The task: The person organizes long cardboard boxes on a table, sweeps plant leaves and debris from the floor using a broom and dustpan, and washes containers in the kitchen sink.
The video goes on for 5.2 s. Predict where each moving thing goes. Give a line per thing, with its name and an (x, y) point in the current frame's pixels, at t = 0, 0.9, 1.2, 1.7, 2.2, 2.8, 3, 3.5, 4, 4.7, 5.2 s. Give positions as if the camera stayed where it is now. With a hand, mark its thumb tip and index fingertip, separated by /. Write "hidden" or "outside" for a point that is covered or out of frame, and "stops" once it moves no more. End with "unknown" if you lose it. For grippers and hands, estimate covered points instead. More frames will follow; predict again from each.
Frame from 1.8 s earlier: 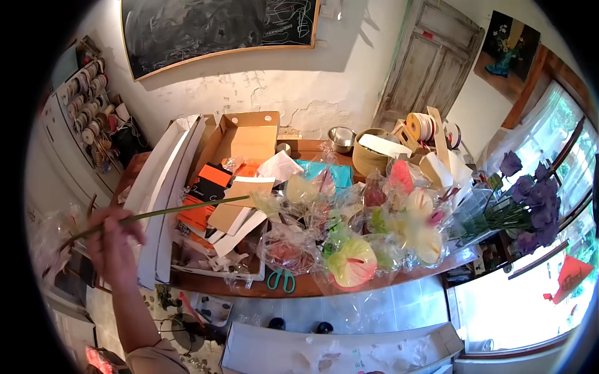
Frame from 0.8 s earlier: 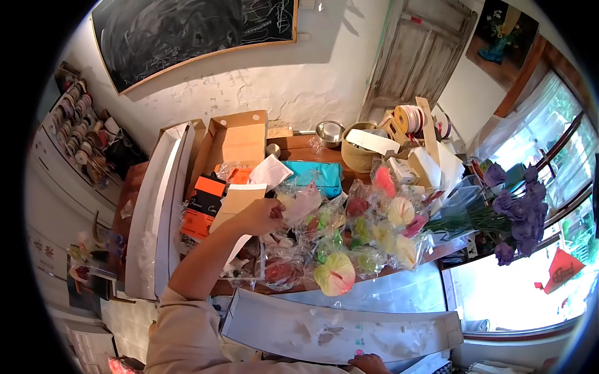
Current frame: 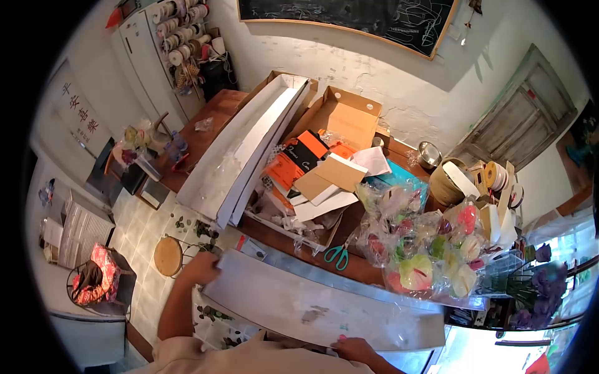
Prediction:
long white cardboard box with tape scraps and pink sticker: (320, 305) (199, 331) (241, 234) (323, 169) stops
long white cardboard box with clear tape: (239, 145) (239, 145) (239, 145) (239, 145) (249, 143) (249, 143) (248, 145) (244, 145) (233, 145) (220, 132) (227, 135)
right hand: (338, 352)/(335, 349) outside (303, 351)/(299, 339) (320, 305)/(331, 288) (280, 265)/(287, 261) (281, 262)/(285, 258) (283, 260)/(288, 256) (283, 261)/(288, 258) (278, 261)/(284, 258) (277, 265)/(285, 262) (220, 189)/(231, 193)

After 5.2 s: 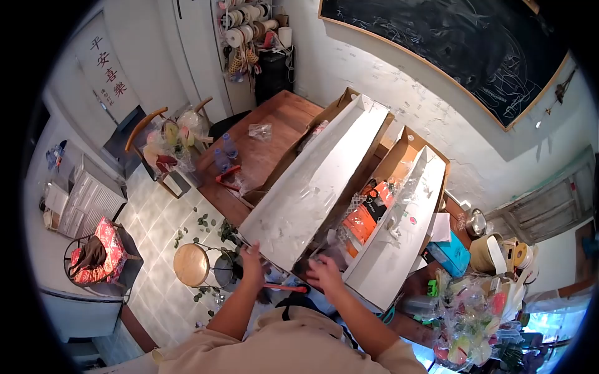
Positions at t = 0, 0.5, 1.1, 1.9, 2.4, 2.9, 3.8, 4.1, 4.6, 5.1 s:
long white cardboard box with tape scraps and pink sticker: (400, 229) (400, 229) (400, 229) (400, 229) (400, 229) (400, 229) (405, 222) (409, 223) (409, 221) (415, 227)
long white cardboard box with clear tape: (316, 180) (319, 182) (326, 180) (269, 105) (282, 114) (293, 121) stops
plain long white cardboard box: (316, 175) (316, 175) (316, 175) (316, 175) (316, 175) (316, 175) (347, 160) (378, 187) (398, 199) (394, 206)
left hand: (256, 241)/(249, 242) (253, 235)/(253, 234) (258, 260)/(268, 230) (217, 151)/(226, 133) unknown
right hand: (312, 261)/(317, 259) (302, 260)/(311, 247) (308, 278)/(321, 250) (298, 280)/(305, 265) unknown

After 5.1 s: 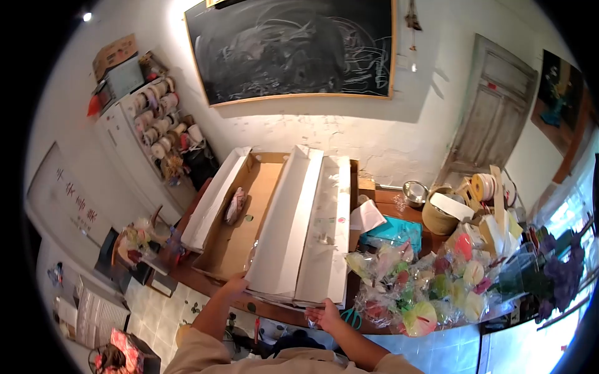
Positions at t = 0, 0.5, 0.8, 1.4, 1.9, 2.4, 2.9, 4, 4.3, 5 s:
long white cardboard box with tape scraps and pink sticker: (327, 231) (328, 228) (328, 228) (328, 228) (330, 231) (328, 230) (315, 217) (247, 209) (251, 210) (270, 214)
plain long white cardboard box: (285, 223) (287, 222) (284, 221) (284, 221) (281, 224) (279, 221) (262, 210) (211, 204) (214, 204) (226, 215)
wide cardboard box filled with packaging scraps: (354, 187) (354, 187) (354, 187) (354, 187) (294, 311) (293, 311) (277, 306) (227, 281) (229, 282) (260, 267)
left hand: (248, 285)/(255, 273) (252, 281)/(254, 279) (251, 295)/(248, 291) (253, 290)/(252, 289) (247, 288)/(249, 285) (245, 285)/(244, 277) (229, 285)/(230, 277) (180, 267)/(189, 269) (185, 265)/(194, 262) (207, 274)/(213, 275)
right hand: (322, 301)/(312, 306) (313, 309)/(313, 311) (339, 313)/(344, 313) (333, 307)/(337, 304) (345, 301)/(336, 301) (342, 280)/(335, 279) (333, 280)/(327, 278) (255, 248)/(248, 249) (261, 254)/(254, 253) (279, 260)/(274, 259)

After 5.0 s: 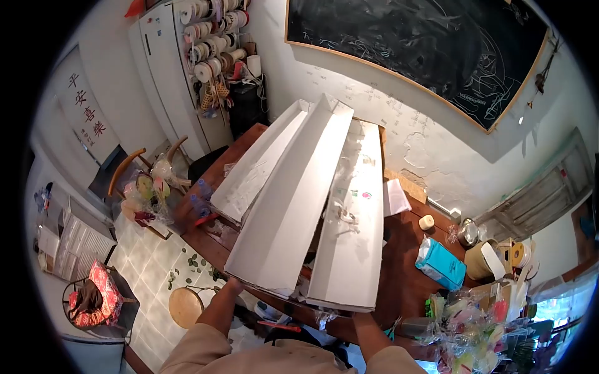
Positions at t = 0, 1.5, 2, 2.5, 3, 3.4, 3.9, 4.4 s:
long white cardboard box with tape scraps and pink sticker: (351, 213) (349, 216) (343, 217) (337, 228) (344, 250) (371, 267) (393, 267) (391, 273)
plain long white cardboard box: (292, 194) (288, 192) (281, 188) (273, 191) (281, 205) (314, 219) (334, 226) (338, 242)
wide cardboard box filled with packaging scraps: (309, 262) (293, 280) (281, 272) (369, 178) (381, 182) (296, 301) (324, 301) (333, 317)
shallow brown cardboard box: hidden (388, 139) (393, 151) (396, 173) (409, 188) hidden hidden hidden
left hand: (245, 262)/(251, 262) (246, 255)/(253, 255) (234, 250)/(241, 249) (229, 258)/(235, 257) (228, 264)/(234, 263) (235, 265)/(242, 263) (257, 269)/(265, 268) (220, 287)/(224, 285)
right hand: (358, 280)/(350, 276) (360, 276)/(351, 273) (347, 278)/(347, 279) (363, 286)/(364, 289) (363, 310)/(366, 309) (355, 319)/(358, 315) (366, 321)/(366, 318) (367, 331)/(364, 331)

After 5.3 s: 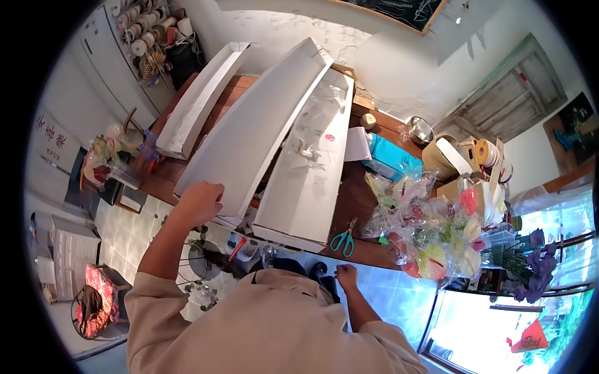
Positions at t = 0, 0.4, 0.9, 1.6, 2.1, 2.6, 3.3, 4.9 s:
teal-handled scissors: (344, 240) (344, 240) (344, 238) (350, 211) hidden hidden hidden hidden
red-handled broom with dark bristles: (232, 254) (232, 254) (232, 254) (232, 254) (229, 257) (228, 260) (229, 269) (213, 264)
white long-handled dustpan: (245, 247) (245, 247) (245, 247) (245, 247) (245, 247) (245, 247) (245, 247) (193, 257)
left hand: (222, 204)/(216, 203) (216, 211)/(215, 210) (230, 201)/(230, 199) (243, 268)/(238, 262) (242, 239)/(244, 239) (234, 250)/(230, 247) (227, 269)/(226, 265) (171, 289)/(178, 288)
right hand: (338, 267)/(340, 267) (339, 243)/(358, 243) (333, 250)/(348, 242) (340, 245)/(355, 235) (368, 310)/(375, 307) (356, 315)/(362, 311) (289, 285)/(291, 283) (212, 278)/(214, 277)

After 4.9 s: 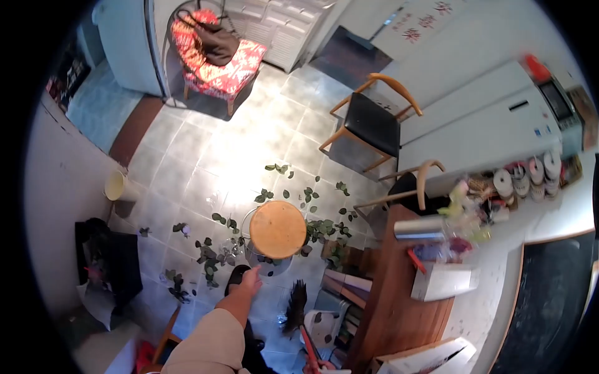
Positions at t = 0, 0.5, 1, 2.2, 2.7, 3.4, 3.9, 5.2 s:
red-handled broom with dark bristles: (304, 332) (298, 315) (314, 278) (332, 136) (325, 131) (300, 167) (280, 207) (304, 132)
white long-handled dustpan: (321, 327) (316, 307) (335, 263) (349, 128) (343, 126) (333, 166) (305, 245) (206, 145)
round wooden stool with metal legs: (278, 229) (276, 217) (229, 189) (291, 67) (284, 72) stops
left hand: (259, 266)/(258, 270) (266, 226)/(264, 223) (228, 194)/(225, 193) (283, 65)/(282, 65) (279, 70)/(276, 73) (227, 92)/(228, 94) (288, 82)/(285, 86) (285, 126)/(284, 124)
right hand: (310, 364)/(310, 362) (326, 349)/(322, 347) (337, 305)/(328, 305) (352, 138)/(342, 141) (341, 135)/(331, 136) (296, 182)/(288, 180) (281, 210)/(277, 208) (190, 113)/(195, 111)

